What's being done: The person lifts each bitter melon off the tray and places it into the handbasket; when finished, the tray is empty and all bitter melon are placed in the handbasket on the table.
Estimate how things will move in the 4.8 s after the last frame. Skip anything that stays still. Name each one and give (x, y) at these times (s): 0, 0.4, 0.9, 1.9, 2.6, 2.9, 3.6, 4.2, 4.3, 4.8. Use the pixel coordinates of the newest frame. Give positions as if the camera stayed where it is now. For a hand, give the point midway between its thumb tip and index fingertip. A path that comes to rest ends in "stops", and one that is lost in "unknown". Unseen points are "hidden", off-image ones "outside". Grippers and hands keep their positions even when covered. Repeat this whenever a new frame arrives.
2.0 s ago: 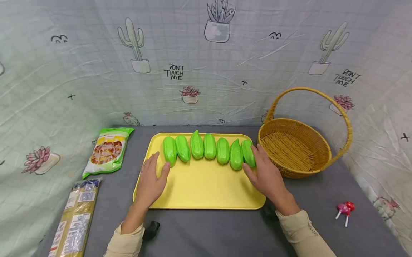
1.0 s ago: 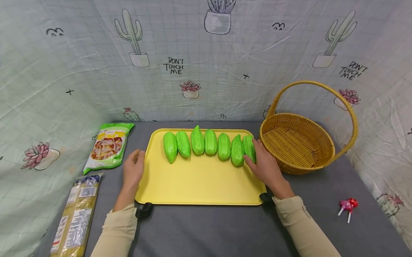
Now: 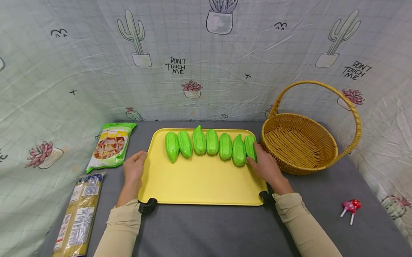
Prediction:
green bitter melon: (251, 148) (251, 149) (251, 148) (251, 146) (250, 142) (253, 140) (268, 136) (276, 137) (279, 137) (284, 138)
right hand: (251, 150) (250, 150) (252, 150) (251, 149) (251, 145) (255, 143) (269, 139) (278, 139) (280, 140) (286, 140)

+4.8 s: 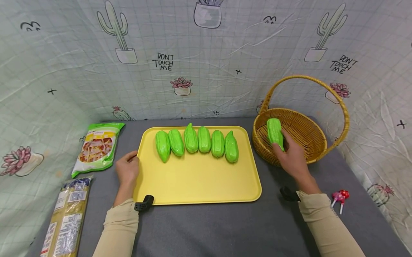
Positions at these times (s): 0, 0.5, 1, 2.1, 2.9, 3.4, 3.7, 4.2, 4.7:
green bitter melon: (276, 134) (284, 132) (287, 127) (285, 132) (283, 134) stops
right hand: (277, 136) (286, 134) (289, 129) (286, 132) (285, 135) (284, 136) (287, 134) (288, 128) (278, 124)

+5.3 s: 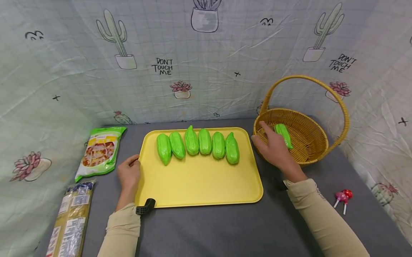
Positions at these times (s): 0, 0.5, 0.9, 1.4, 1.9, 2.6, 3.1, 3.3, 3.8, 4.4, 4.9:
green bitter melon: (232, 149) (232, 149) (232, 149) (232, 149) (231, 148) (231, 147) (231, 146) (231, 146) (232, 143) (235, 139) (245, 133)
right hand: (256, 129) (242, 135) (237, 139) (233, 140) (229, 142) (229, 144) (229, 144) (228, 144) (229, 141) (232, 137) (242, 132)

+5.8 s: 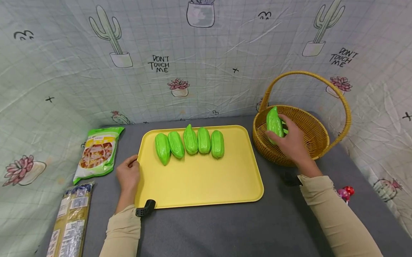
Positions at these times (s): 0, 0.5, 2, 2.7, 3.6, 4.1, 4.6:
green bitter melon: (274, 125) (291, 124) (295, 128) (301, 134) (304, 141) stops
right hand: (273, 122) (289, 120) (294, 123) (295, 121) (277, 120) (262, 124) (248, 129)

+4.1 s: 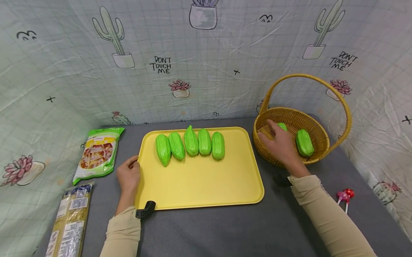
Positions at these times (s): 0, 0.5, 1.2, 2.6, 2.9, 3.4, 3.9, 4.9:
green bitter melon: (218, 146) (218, 146) (218, 146) (218, 145) (218, 145) (220, 145) (222, 142) (229, 134)
right hand: (263, 126) (249, 131) (230, 137) (215, 142) (216, 143) (217, 143) (220, 140) (229, 134)

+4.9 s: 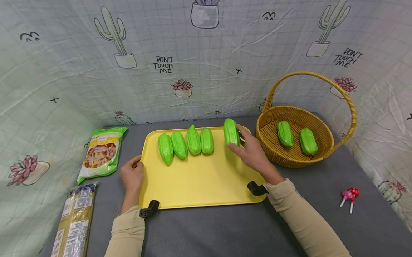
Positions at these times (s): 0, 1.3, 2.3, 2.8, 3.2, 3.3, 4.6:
green bitter melon: (232, 133) (267, 125) (294, 128) (299, 131) stops
right hand: (232, 134) (268, 123) (294, 124) (299, 128) (298, 127) (298, 127) (286, 123)

